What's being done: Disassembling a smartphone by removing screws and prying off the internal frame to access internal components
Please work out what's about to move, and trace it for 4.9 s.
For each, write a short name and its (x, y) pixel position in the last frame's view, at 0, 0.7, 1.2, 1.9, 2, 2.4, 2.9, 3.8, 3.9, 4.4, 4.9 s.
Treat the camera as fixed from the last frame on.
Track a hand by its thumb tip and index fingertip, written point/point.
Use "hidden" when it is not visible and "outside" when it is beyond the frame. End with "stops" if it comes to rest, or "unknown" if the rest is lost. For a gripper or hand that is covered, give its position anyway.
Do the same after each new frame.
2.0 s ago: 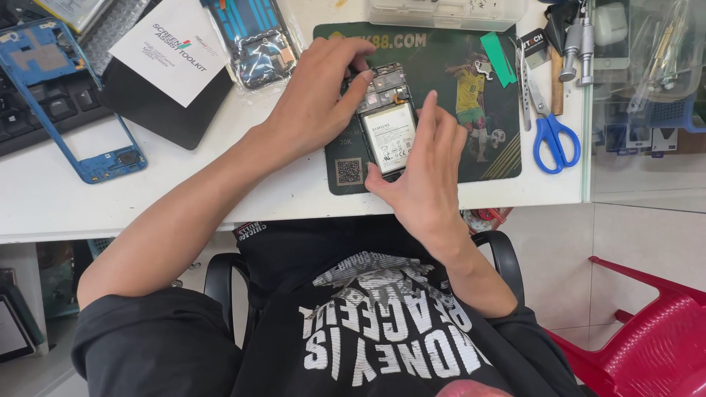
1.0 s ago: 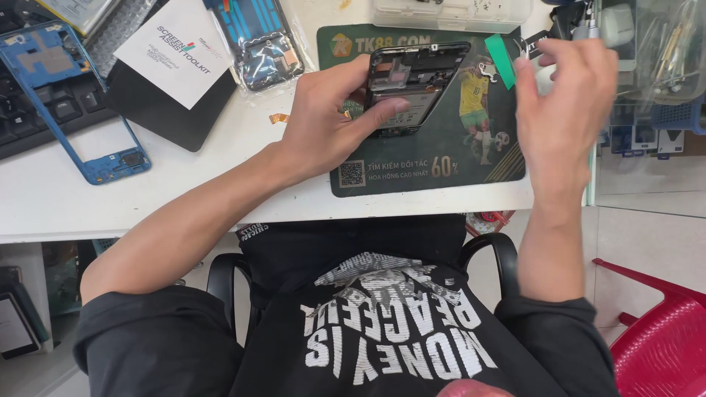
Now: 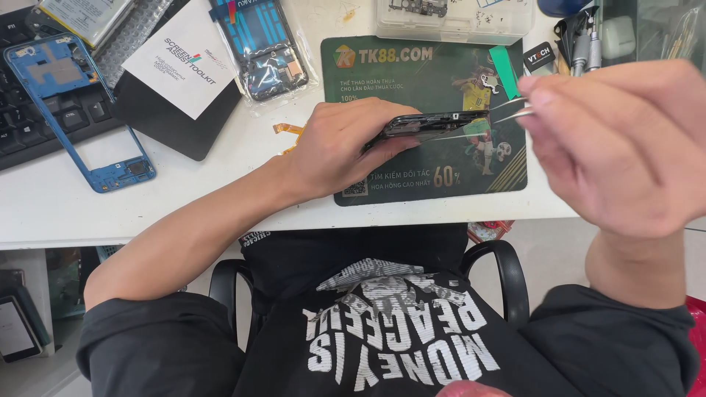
opened phone chassis with white battery: (428, 125) (424, 116) (422, 117) (422, 117) (422, 118) (423, 117) (420, 116) stops
metal tweezers: (496, 116) (447, 120) (441, 125) (444, 125) (443, 125) (444, 125) (442, 123) (443, 124) (442, 126) (441, 125) (437, 101)
left hand: (414, 139)/(415, 118) (411, 135)/(405, 113) stops
right hand: (533, 112)/(535, 96) (490, 87)/(467, 98) (483, 90)/(458, 104) (485, 99)/(462, 105) (485, 100)/(462, 106) (483, 95)/(464, 104) (479, 96)/(460, 104) (480, 99)/(460, 104) (483, 99)/(460, 106) (478, 101)/(458, 108) (484, 77)/(455, 93)

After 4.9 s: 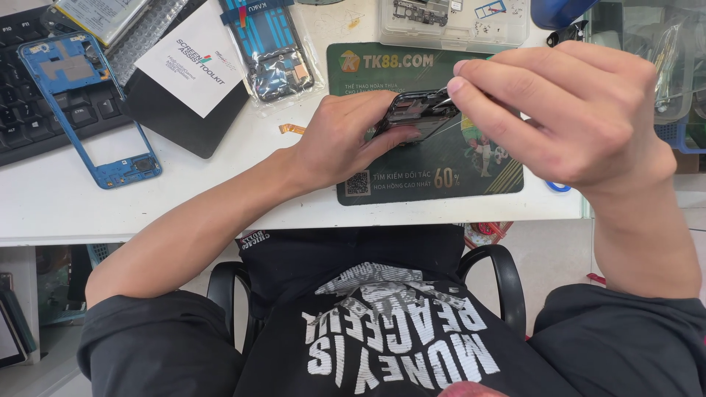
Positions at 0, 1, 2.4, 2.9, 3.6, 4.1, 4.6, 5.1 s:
opened phone chassis with white battery: (422, 112) (415, 107) (394, 134) stops
metal tweezers: (441, 99) (454, 164) (517, 93) (518, 98) (527, 105) (535, 112) stops
black smartphone with working screen: (105, 15) (105, 15) hidden hidden (297, 93) (382, 188) (374, 198) (378, 196)
blue phone midframe: (92, 110) (92, 110) (92, 110) (76, 106) (60, 102) stops
bubble wrap sleeve: (142, 36) (142, 36) hidden hidden (115, 29) stops
right hand: (488, 74)/(459, 90) (439, 96)/(434, 94) (507, 96)/(508, 78) (511, 97)/(509, 84) (461, 145)/(468, 119) (396, 175)/(406, 167) (404, 189)/(408, 201) (411, 182)/(416, 197)

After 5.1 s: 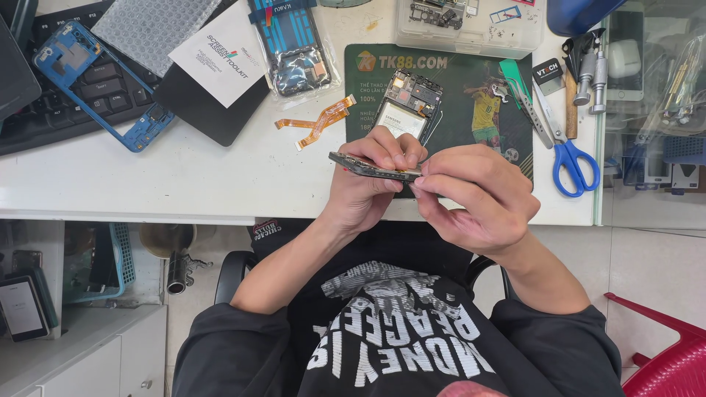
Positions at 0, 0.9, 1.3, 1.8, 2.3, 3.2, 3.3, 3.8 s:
black smartphone with working screen: (384, 172) (391, 96) (387, 72) (399, 59) (376, 54) (377, 60) stops
left hand: (405, 187)/(390, 170) (371, 71)/(397, 64) (362, 12)/(410, 18) outside/(434, 52) outside/(404, 40) (349, 1)/(411, 59) (349, 1)/(409, 58) (347, 1)/(404, 58)
right hand: (419, 171)/(423, 185) (434, 132)/(433, 91) (395, 122)/(383, 78) (436, 30)/(416, 56) (418, 41)/(382, 72) (436, 35)/(405, 23) (431, 40)/(401, 28) (431, 33)/(402, 23)

